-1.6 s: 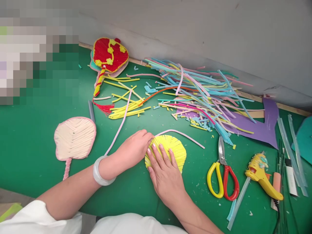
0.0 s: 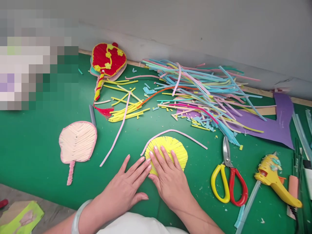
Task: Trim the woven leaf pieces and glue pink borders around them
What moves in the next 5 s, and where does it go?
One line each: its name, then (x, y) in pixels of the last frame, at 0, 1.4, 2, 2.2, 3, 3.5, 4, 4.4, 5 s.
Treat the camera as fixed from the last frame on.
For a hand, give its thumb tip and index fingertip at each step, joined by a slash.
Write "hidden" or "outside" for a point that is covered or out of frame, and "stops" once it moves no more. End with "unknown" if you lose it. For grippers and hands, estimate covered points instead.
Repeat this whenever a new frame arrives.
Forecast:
left hand: (149, 195)/(152, 169) (144, 141)/(147, 143) (146, 144)/(149, 143) (145, 141)/(148, 138) (150, 179)/(153, 158) (150, 175)/(152, 153) (149, 174)/(148, 150) (149, 174)/(149, 150) unknown
right hand: (150, 172)/(149, 154) (150, 169)/(149, 152) (150, 170)/(149, 152) (154, 170)/(152, 152) (175, 184)/(190, 156) (174, 184)/(191, 153) (174, 181)/(190, 153) stops

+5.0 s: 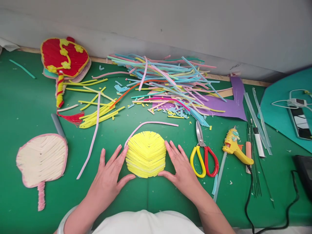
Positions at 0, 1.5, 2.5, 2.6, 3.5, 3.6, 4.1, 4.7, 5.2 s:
yellow woven leaf piece: (146, 154) (146, 154) (146, 154) (146, 154) (146, 154) (146, 154) (146, 154) (142, 146) (143, 163)
pink pipe cleaner: (147, 122) (145, 123) (180, 179) (183, 178) (180, 165) (180, 164) (180, 164) (190, 155) (191, 133)
right hand: (158, 171)/(167, 144) (152, 187)/(154, 188) (164, 214)/(160, 201) (167, 206)/(163, 195) (159, 183)/(161, 180) (159, 181)/(161, 179) (159, 179)/(162, 176) (185, 192)/(179, 185) (181, 170)/(179, 169)

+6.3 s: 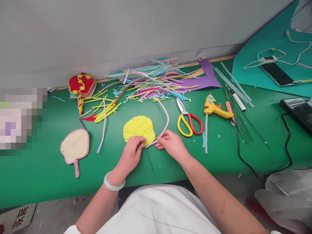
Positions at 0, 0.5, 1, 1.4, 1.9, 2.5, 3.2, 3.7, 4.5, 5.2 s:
yellow woven leaf piece: (139, 131) (138, 132) (139, 133) (137, 132) (142, 124) (150, 125) stops
pink pipe cleaner: (167, 124) (167, 126) (170, 132) (174, 145) (179, 144) (177, 147) stops
left hand: (142, 144)/(147, 142) (138, 145)/(140, 143) (144, 157)/(143, 160) (140, 149)/(142, 149) (140, 148)/(143, 148) (145, 150)/(149, 152) (144, 149)/(146, 153) stops
right hand: (158, 138)/(160, 139) (155, 141)/(157, 142) (149, 146)/(156, 145) (153, 153)/(160, 149) (157, 152)/(162, 149) (158, 152)/(162, 149) stops

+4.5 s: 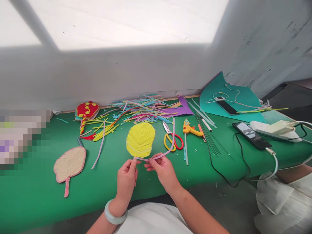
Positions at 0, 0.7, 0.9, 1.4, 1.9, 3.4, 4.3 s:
yellow woven leaf piece: (140, 140) (141, 140) (141, 140) (137, 142) (137, 147) stops
pink pipe cleaner: (162, 155) (163, 156) (163, 157) (164, 155) (163, 150) (161, 148) (161, 146)
left hand: (138, 158)/(139, 165) (138, 158)/(139, 165) (138, 158)/(139, 165) (137, 157)/(138, 164) (134, 160)/(134, 164) (141, 164)/(142, 161) (139, 160)/(143, 158)

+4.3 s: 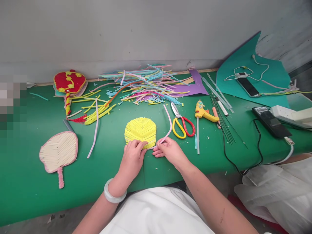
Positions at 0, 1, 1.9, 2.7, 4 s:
pink pipe cleaner: (169, 133) (160, 131) (156, 127) (157, 127) (160, 124)
right hand: (155, 143)/(158, 143) (156, 136)/(160, 137) (155, 132)/(157, 130) (158, 127)/(157, 125) (162, 124)/(162, 124)

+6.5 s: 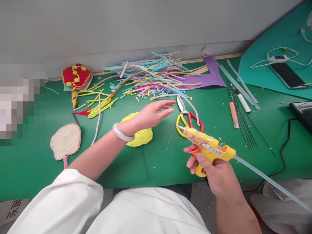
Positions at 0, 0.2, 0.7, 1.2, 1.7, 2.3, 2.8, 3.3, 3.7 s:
yellow hot glue gun: (209, 147) (180, 148) (163, 153) (163, 153) (176, 143) (175, 139) (175, 140) (175, 141) (174, 151)
left hand: (171, 112)/(175, 106) (149, 127)/(155, 120) (145, 134)/(152, 125) (145, 133)/(152, 125) (146, 134)/(151, 120) stops
right hand: (195, 150)/(189, 152) (174, 150)/(169, 158) (157, 153)/(157, 168) (155, 151)/(156, 166) (168, 140)/(164, 153) (167, 136)/(162, 149) (168, 137)/(163, 150) (167, 139)/(163, 152) (171, 151)/(170, 152)

